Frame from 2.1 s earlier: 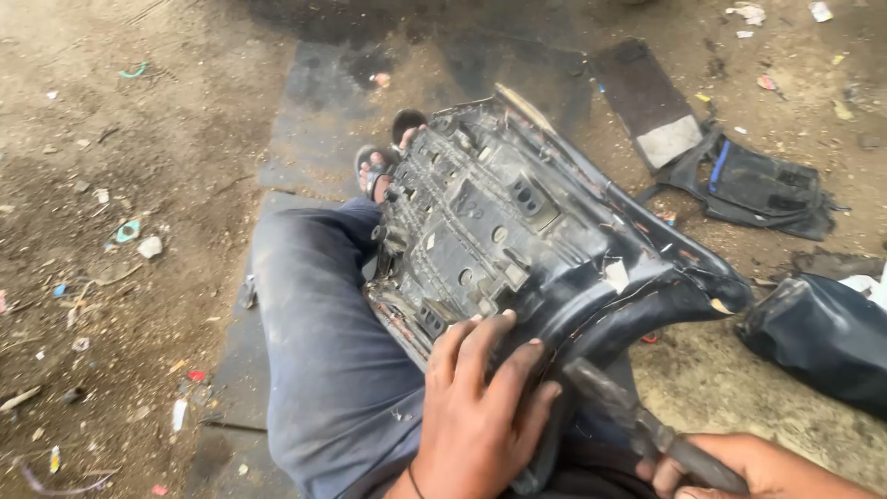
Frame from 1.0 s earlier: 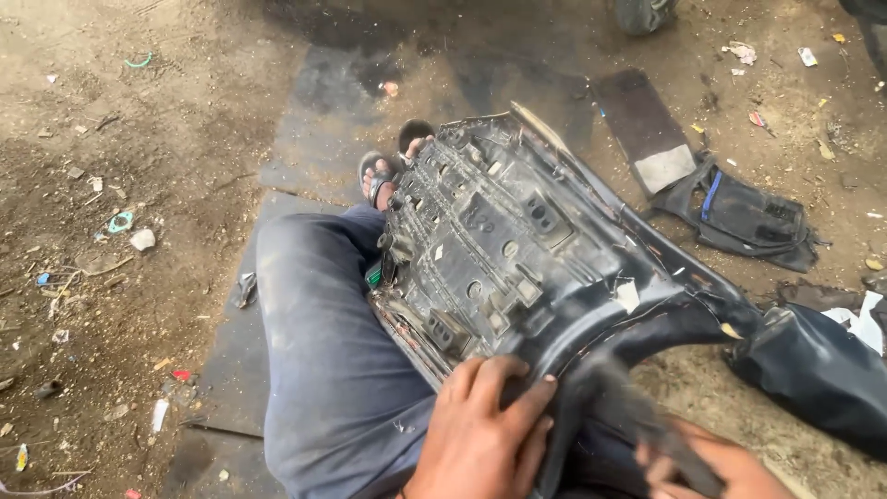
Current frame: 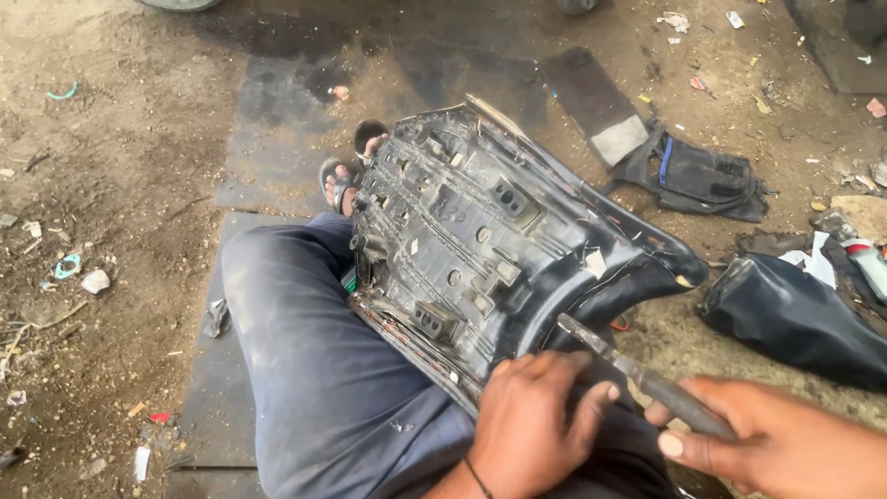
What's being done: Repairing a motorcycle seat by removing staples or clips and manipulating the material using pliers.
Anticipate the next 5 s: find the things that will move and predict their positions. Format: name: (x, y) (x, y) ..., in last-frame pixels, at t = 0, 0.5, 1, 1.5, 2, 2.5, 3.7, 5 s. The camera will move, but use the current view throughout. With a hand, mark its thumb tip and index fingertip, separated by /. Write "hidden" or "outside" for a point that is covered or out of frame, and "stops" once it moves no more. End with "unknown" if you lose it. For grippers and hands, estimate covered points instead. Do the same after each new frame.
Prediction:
black motorcycle seat: (502, 256) (495, 261) (488, 267) (508, 256) (514, 255) (522, 238) stops
metal pliers with red handles: (635, 374) (621, 364) (618, 320) (663, 362) (669, 356) (620, 353) hidden (601, 321)
small white scrap: (595, 262) (595, 262) (595, 262) (595, 262) hidden hidden (308, 240) hidden
left hand: (610, 394)/(586, 360) (595, 394)/(580, 399) (576, 394)/(562, 401) (575, 391)/(573, 361) (586, 278)/(610, 232) (556, 275)/(583, 261) (348, 248)/(338, 243) (606, 375)/(594, 377)
right hand: (654, 440)/(658, 424) (634, 420)/(654, 398) (647, 337)/(657, 328) (659, 421)/(643, 403) (667, 427)/(642, 387) (657, 420)/(605, 386) unknown

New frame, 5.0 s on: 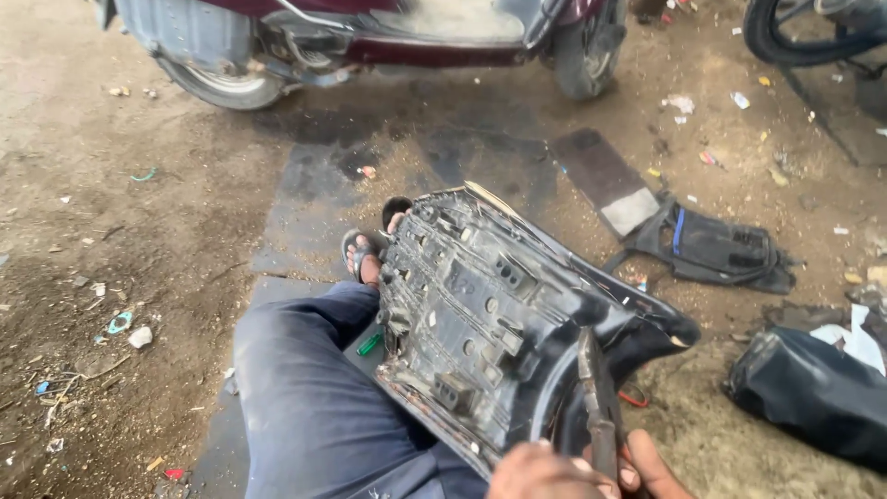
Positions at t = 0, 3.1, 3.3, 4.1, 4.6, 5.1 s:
black motorcycle seat: (510, 330) (502, 321) (496, 329) (481, 355) stops
metal pliers with red handles: (600, 405) hidden (607, 421) (613, 447) (619, 440) (632, 418)
left hand: (595, 472)/(582, 473) (581, 392)/(536, 340) (578, 395)/(537, 347) (567, 392)/(537, 357) (571, 391)/(532, 355) (568, 386)/(533, 348)

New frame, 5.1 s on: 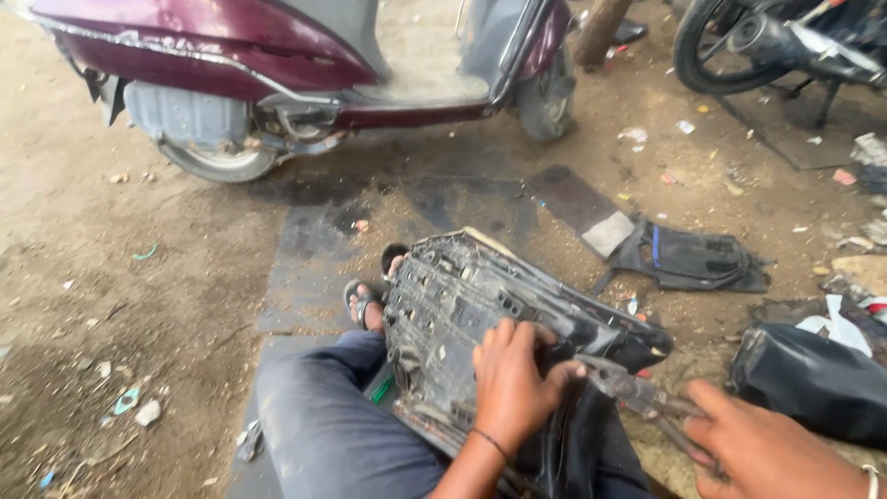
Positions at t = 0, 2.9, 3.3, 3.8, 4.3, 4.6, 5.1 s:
black motorcycle seat: (502, 353) (514, 342) stops
metal pliers with red handles: (644, 398) (641, 431) (624, 412) (616, 420) (642, 418) (622, 413) (610, 374)
left hand: (582, 370)/(544, 343) (602, 329)/(595, 326) (560, 303)/(555, 305) (552, 309)/(547, 308) (568, 315)/(565, 308) (555, 311)/(555, 307) (545, 299)/(549, 287)
right hand: (707, 481)/(705, 450) (668, 488)/(625, 471) (632, 486)/(611, 476) (631, 463)/(631, 435) (717, 484)/(633, 447) (675, 487)/(615, 454) (674, 417)/(620, 415)

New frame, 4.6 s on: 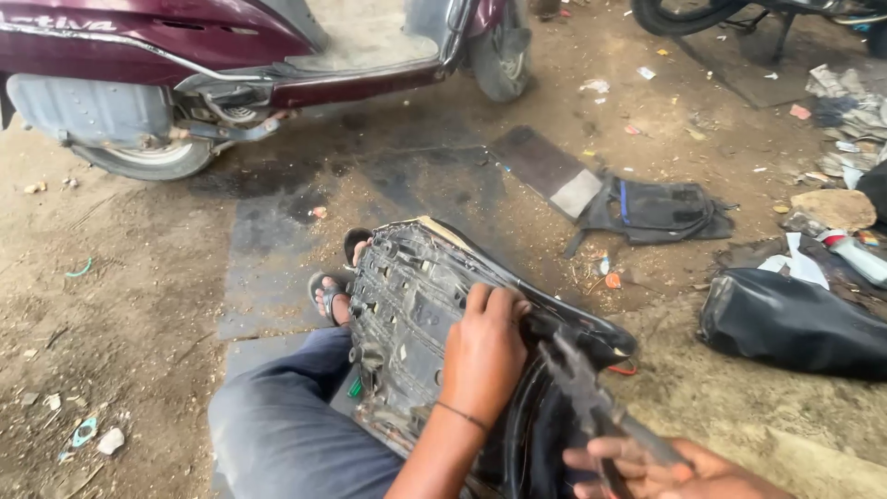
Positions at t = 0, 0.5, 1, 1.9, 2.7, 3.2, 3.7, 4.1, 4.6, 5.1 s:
metal pliers with red handles: (596, 406) (581, 371) (580, 372) (601, 385) (576, 362) (580, 346) (660, 378) (645, 393) (678, 367) (653, 350)
left hand: (518, 308)/(518, 303) (503, 300)/(508, 284) (496, 292)/(504, 280) (525, 288)/(528, 275) (506, 296)/(519, 282) (485, 286)/(495, 271) (486, 290)/(475, 267) (530, 291)/(467, 279) (552, 330)/(532, 304) (540, 343)/(541, 315)
right hand: (652, 486)/(591, 449) (648, 414)/(593, 414) (645, 415)/(592, 421) (646, 436)/(591, 420) (614, 393)/(562, 388) (605, 418)/(619, 408) (615, 417)/(601, 394) (641, 435)/(616, 420) (750, 436)/(717, 392) (732, 429)/(696, 371)

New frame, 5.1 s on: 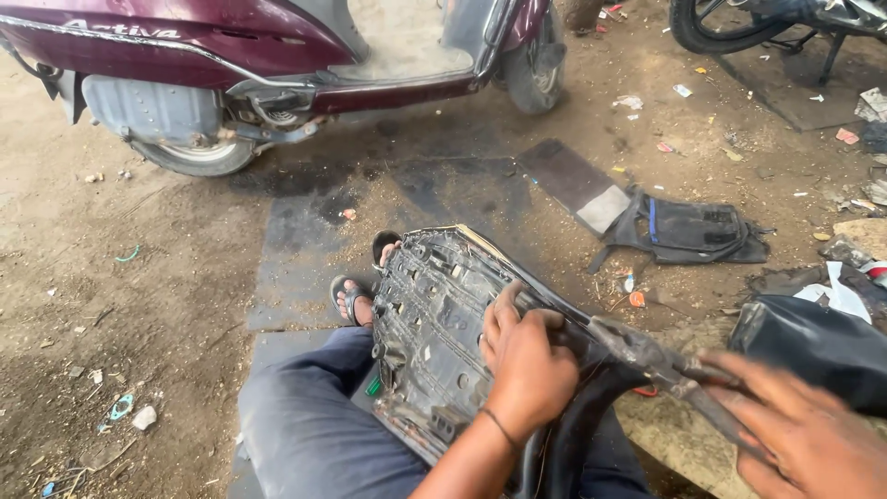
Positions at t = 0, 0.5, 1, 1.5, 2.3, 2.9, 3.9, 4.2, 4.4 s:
metal pliers with red handles: (672, 371) (685, 343) (699, 347) (680, 382) (686, 386) (639, 317) (809, 340) (668, 384) (663, 396)
left hand: (557, 355)/(560, 327) (521, 327)/(524, 310) (572, 333)/(565, 326) (569, 335)/(558, 325) (557, 349)/(551, 341) (548, 343)/(543, 315) (527, 274)/(486, 253) (478, 242)/(456, 257) (479, 232)/(464, 257)
right hand: (752, 458)/(716, 395) (787, 391)/(742, 340) (812, 419)/(755, 348) (754, 471)/(715, 401) (743, 475)/(709, 414) (760, 345)/(702, 296) (736, 400)/(722, 360) (663, 443)/(654, 409) (654, 454)/(647, 434)

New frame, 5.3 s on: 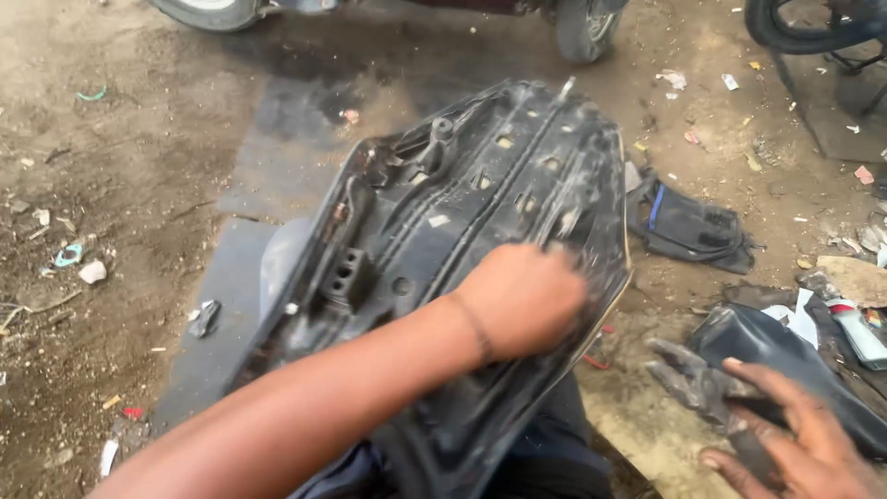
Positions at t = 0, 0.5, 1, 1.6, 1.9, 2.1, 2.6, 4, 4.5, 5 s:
black motorcycle seat: (464, 256) (403, 313) (389, 306) (392, 318) (368, 321) (361, 319) (394, 302) (401, 303) hidden hidden
metal pliers with red handles: (714, 395) (675, 458) (637, 462) (609, 453) (603, 440) (618, 442) (770, 390) (594, 381) (556, 413) (580, 409)
left hand: (564, 312)/(548, 308) (433, 465)/(464, 420) (422, 492)/(418, 462) (403, 414)/(404, 402) (396, 403)/(395, 393) (407, 409)/(406, 398) (479, 447)/(465, 404) (404, 472)/(426, 431) unknown
right hand: (708, 458)/(730, 412) (683, 495)/(693, 422) outside/(664, 470) (681, 497)/(668, 454) (706, 478)/(671, 425) (711, 496)/(688, 434) (712, 467)/(720, 444) (657, 417)/(658, 396) (615, 470)/(599, 422) (616, 486)/(599, 424)

